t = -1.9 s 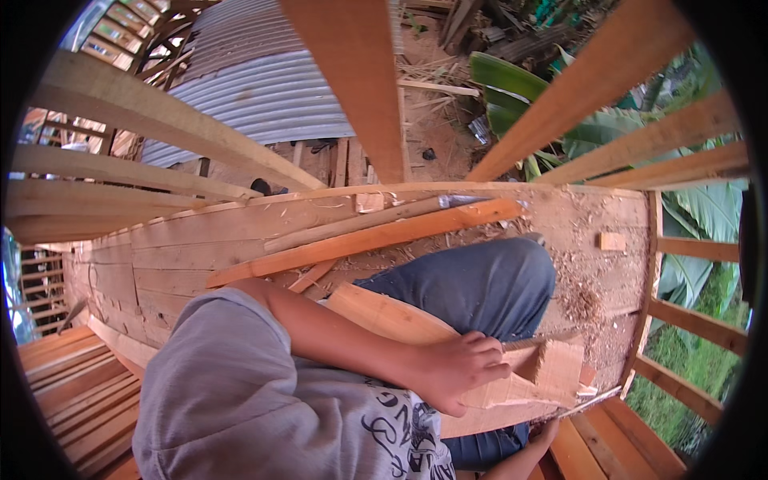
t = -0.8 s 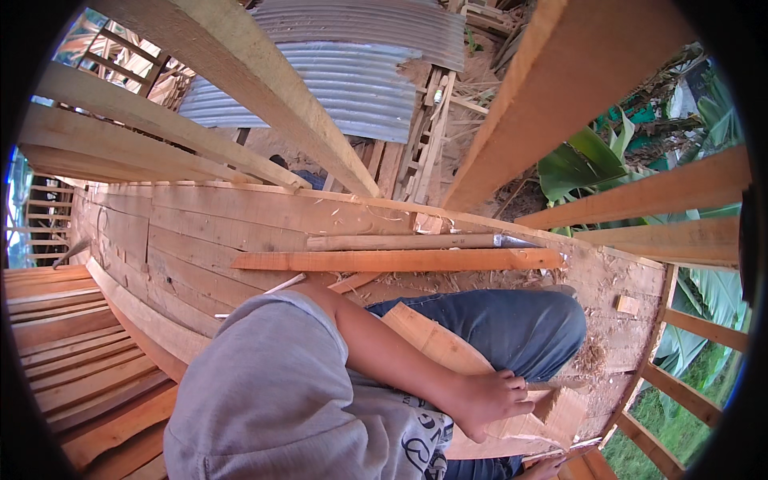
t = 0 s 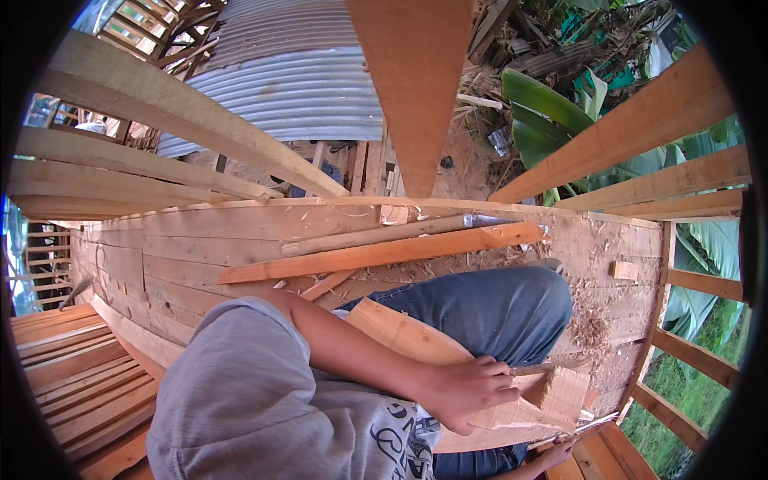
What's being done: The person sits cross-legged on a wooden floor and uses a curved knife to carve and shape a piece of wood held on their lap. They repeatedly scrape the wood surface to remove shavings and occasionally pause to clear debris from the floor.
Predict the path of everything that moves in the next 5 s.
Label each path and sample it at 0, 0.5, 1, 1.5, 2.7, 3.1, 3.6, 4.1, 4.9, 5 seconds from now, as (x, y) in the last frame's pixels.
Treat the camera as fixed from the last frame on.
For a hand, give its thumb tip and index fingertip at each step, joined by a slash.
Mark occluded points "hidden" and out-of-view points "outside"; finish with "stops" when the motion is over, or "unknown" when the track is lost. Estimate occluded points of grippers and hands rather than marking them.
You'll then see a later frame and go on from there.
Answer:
notched wooden workpiece: (518, 406) (514, 404) (513, 388) (534, 375) (549, 378) (549, 380) (546, 385) (524, 393) (508, 385) (508, 384)
heap of wood shavings: (589, 329) (589, 329) (589, 329) (589, 329) (572, 330) (579, 327) (572, 311) (584, 337) (574, 354) (578, 364)
left hand: (467, 425)/(513, 393) (464, 427)/(506, 395) (467, 414)/(505, 377) (496, 362)/(508, 344) (532, 373)/(527, 359) (529, 374)/(524, 359) (513, 378)/(511, 358) (491, 376)/(495, 352) (502, 359)/(486, 332) (510, 358)/(480, 326)
right hand: (577, 437)/(572, 437) (543, 436)/(534, 441) (559, 413)/(561, 418) (551, 376)/(583, 373) (562, 337)/(582, 329) (570, 339)/(588, 327) (547, 322)/(577, 291) (580, 328)/(584, 337) (565, 348)/(572, 353) (575, 353)/(579, 359)

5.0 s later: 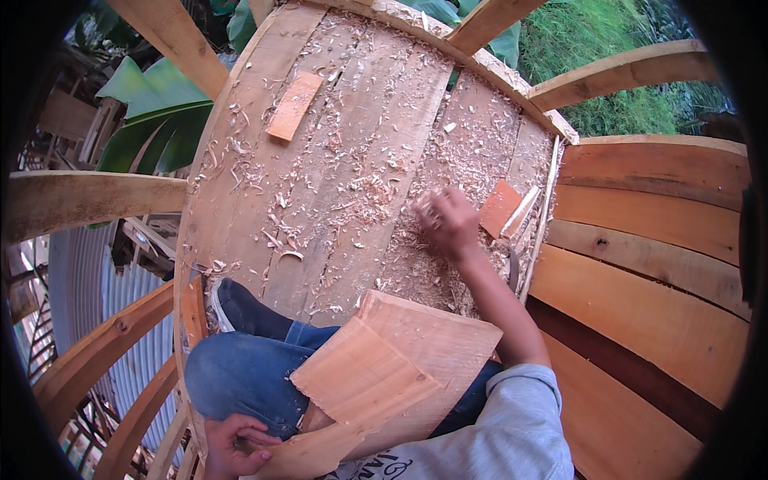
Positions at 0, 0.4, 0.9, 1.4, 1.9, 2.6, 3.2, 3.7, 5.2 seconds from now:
notched wooden workpiece: (354, 396) (347, 399) (335, 402) (365, 408) (329, 434) (305, 425) (370, 395) (352, 384) (368, 407)
heap of wood shavings: (430, 214) (437, 213) (420, 251) (406, 211) (384, 210) (385, 199) (453, 169) (605, 158) hidden
left hand: (267, 452)/(253, 426) (264, 453)/(246, 428) (253, 455)/(239, 427) (277, 461)/(264, 428) (292, 461)/(285, 426) (278, 459)/(281, 423) (251, 454)/(252, 419) (237, 439)/(239, 405) (265, 440)/(265, 416)
right hand: (415, 206)/(430, 199) (422, 229)/(441, 182) (414, 264)/(425, 245) (392, 216)/(407, 205) (372, 224)/(368, 181) (389, 199)/(387, 188) (429, 158)/(432, 160) (596, 134)/(596, 139) (441, 203)/(451, 191)

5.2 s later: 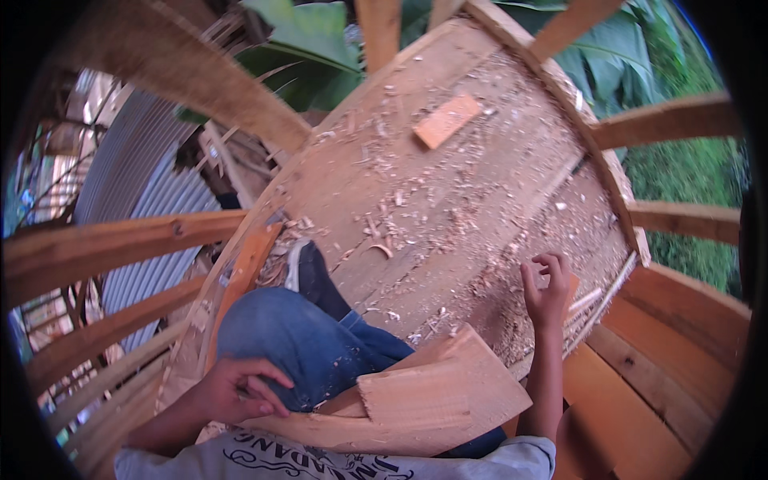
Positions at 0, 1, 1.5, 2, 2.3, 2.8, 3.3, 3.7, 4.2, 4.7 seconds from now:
notched wooden workpiece: (390, 418) (365, 421) (365, 423) (360, 424) (364, 424) (380, 422) (374, 412) (341, 393) stops
flat reddish-orange rectangular piece: (571, 288) (571, 288) (571, 288) (571, 288) (571, 288) (571, 288) (571, 288) (560, 288) (582, 273) (582, 228)
short pale wood offcut: (584, 304) (584, 304) (584, 304) (584, 304) (584, 304) (584, 304) (584, 304) (589, 298) (592, 283) (574, 285)
left hand: (274, 407)/(284, 385) (293, 420)/(296, 396) (290, 424)/(302, 397) (292, 422)/(295, 397) (293, 420)/(296, 395) (286, 418)/(292, 388) (250, 405)/(260, 373) (225, 386)/(241, 352) stops
right hand: (524, 267)/(537, 261) (407, 264)/(402, 220) (436, 313)/(438, 275) (472, 319)/(470, 304) (483, 319)/(483, 306) (502, 319)/(501, 305) (494, 307)/(506, 286) (535, 300)/(571, 289) (562, 285)/(588, 276) (571, 326)/(580, 324)

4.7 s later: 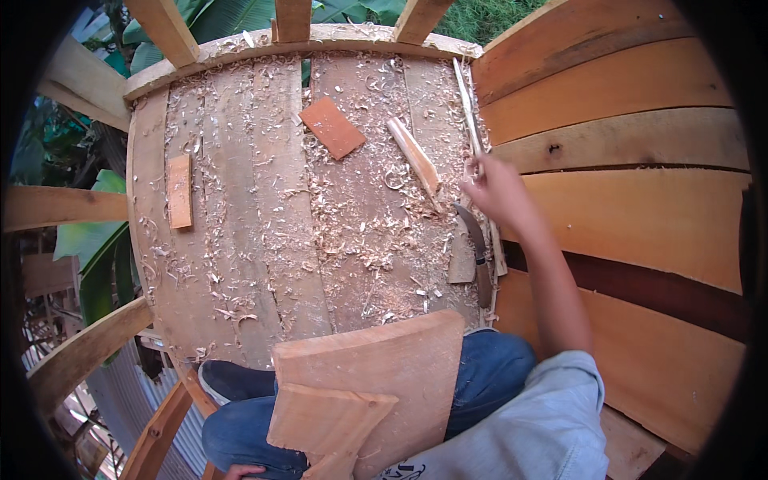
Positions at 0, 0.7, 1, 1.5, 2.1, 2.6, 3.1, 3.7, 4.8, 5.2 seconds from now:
notched wooden workpiece: (331, 430) (343, 423) (343, 418) (343, 424) (337, 421) (339, 424) (342, 424) (330, 422) (336, 416) (343, 417)
short pale wood offcut: (414, 158) (414, 158) (414, 158) (406, 140) (309, 146) (302, 147) stops
curved knife with wooden handle: (480, 256) (494, 271) (358, 206) (264, 190) stops
pair of long wood strips: (480, 168) (480, 168) (480, 168) (480, 168) (480, 168) (480, 168) (480, 168) (480, 168) (482, 181) (500, 167)
right hand: (463, 184)/(474, 171) (488, 287)/(501, 288) (370, 231)/(386, 223) (398, 160)/(418, 146) (314, 137)/(328, 129) (380, 201)/(389, 159) (351, 275)/(362, 205) (351, 229)/(355, 219) (472, 188)/(489, 172) (492, 175)/(490, 166)

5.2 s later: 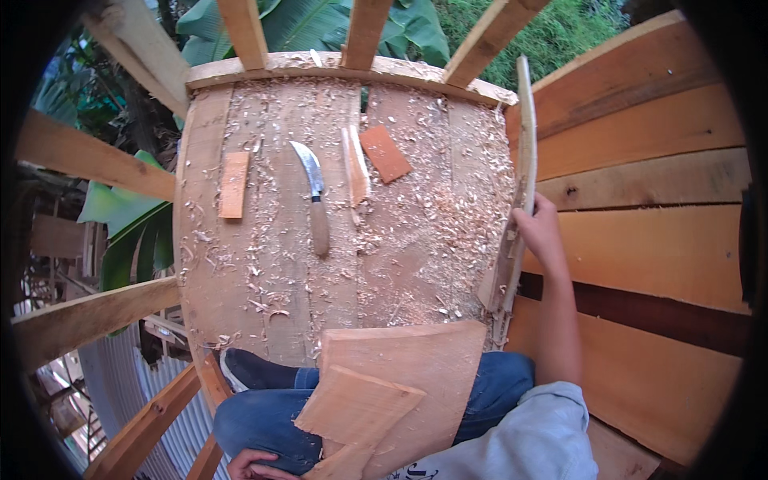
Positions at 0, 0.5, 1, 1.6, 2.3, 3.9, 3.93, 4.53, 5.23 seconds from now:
notched wooden workpiece: (358, 416) (361, 413) (354, 418) (338, 420) (338, 420) (348, 421) (349, 421) (342, 428) (339, 429)
pair of long wood strips: (522, 204) (334, 155) (276, 203) (281, 211) stops
long tapered wood strip: (499, 318) hidden hidden (501, 279) (503, 262) (245, 195) stops
thin wood splinter: hidden hidden hidden hidden (480, 195) (480, 195) (480, 195) (480, 195) (463, 198)
left hand: outside/(271, 450) outside/(269, 455) outside/(268, 451) (243, 479)/(254, 447) (243, 479)/(257, 447) outside/(260, 452) outside/(260, 452) outside/(260, 453) (239, 479)/(256, 453)
right hand: (515, 211)/(513, 203) (333, 179)/(330, 165) (261, 219)/(277, 201) (496, 264)/(505, 255) (502, 250)/(510, 241) (436, 124)/(449, 105) (445, 124)/(457, 105) (482, 189)/(495, 177) (445, 263)/(466, 234)

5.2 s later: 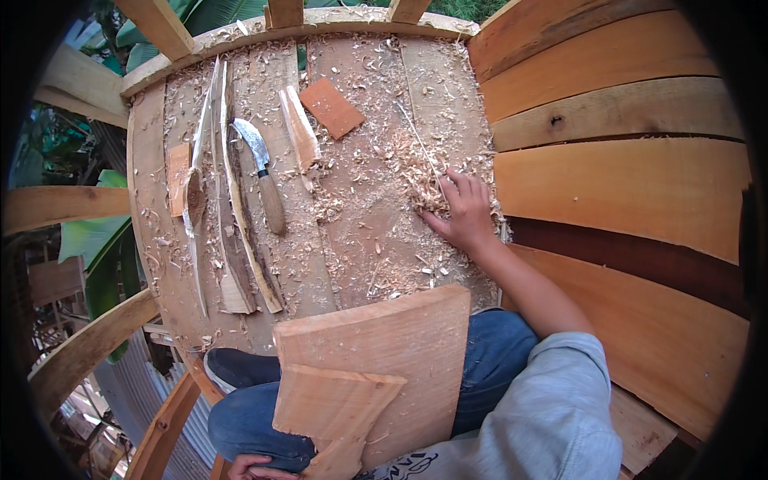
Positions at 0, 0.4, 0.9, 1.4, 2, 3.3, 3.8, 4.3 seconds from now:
notched wooden workpiece: (336, 414) (348, 409) (357, 409) (355, 408) (338, 418) (356, 416) (362, 409) (367, 409)
thin wood splinter: (419, 140) (430, 147) (395, 165) (370, 179) (370, 179) (370, 179) (370, 179) hidden
left hand: outside/(260, 451) outside/(266, 451) outside/(269, 459) outside/(264, 458) outside/(261, 454) outside/(265, 463) outside/(271, 464) outside/(276, 464)
right hand: (422, 217)/(441, 181) (458, 201)/(468, 184) (391, 177)/(404, 136) (415, 187)/(423, 176) (440, 270)/(440, 210) (395, 239)/(392, 199) (398, 193)/(402, 183) (327, 221)/(344, 151)

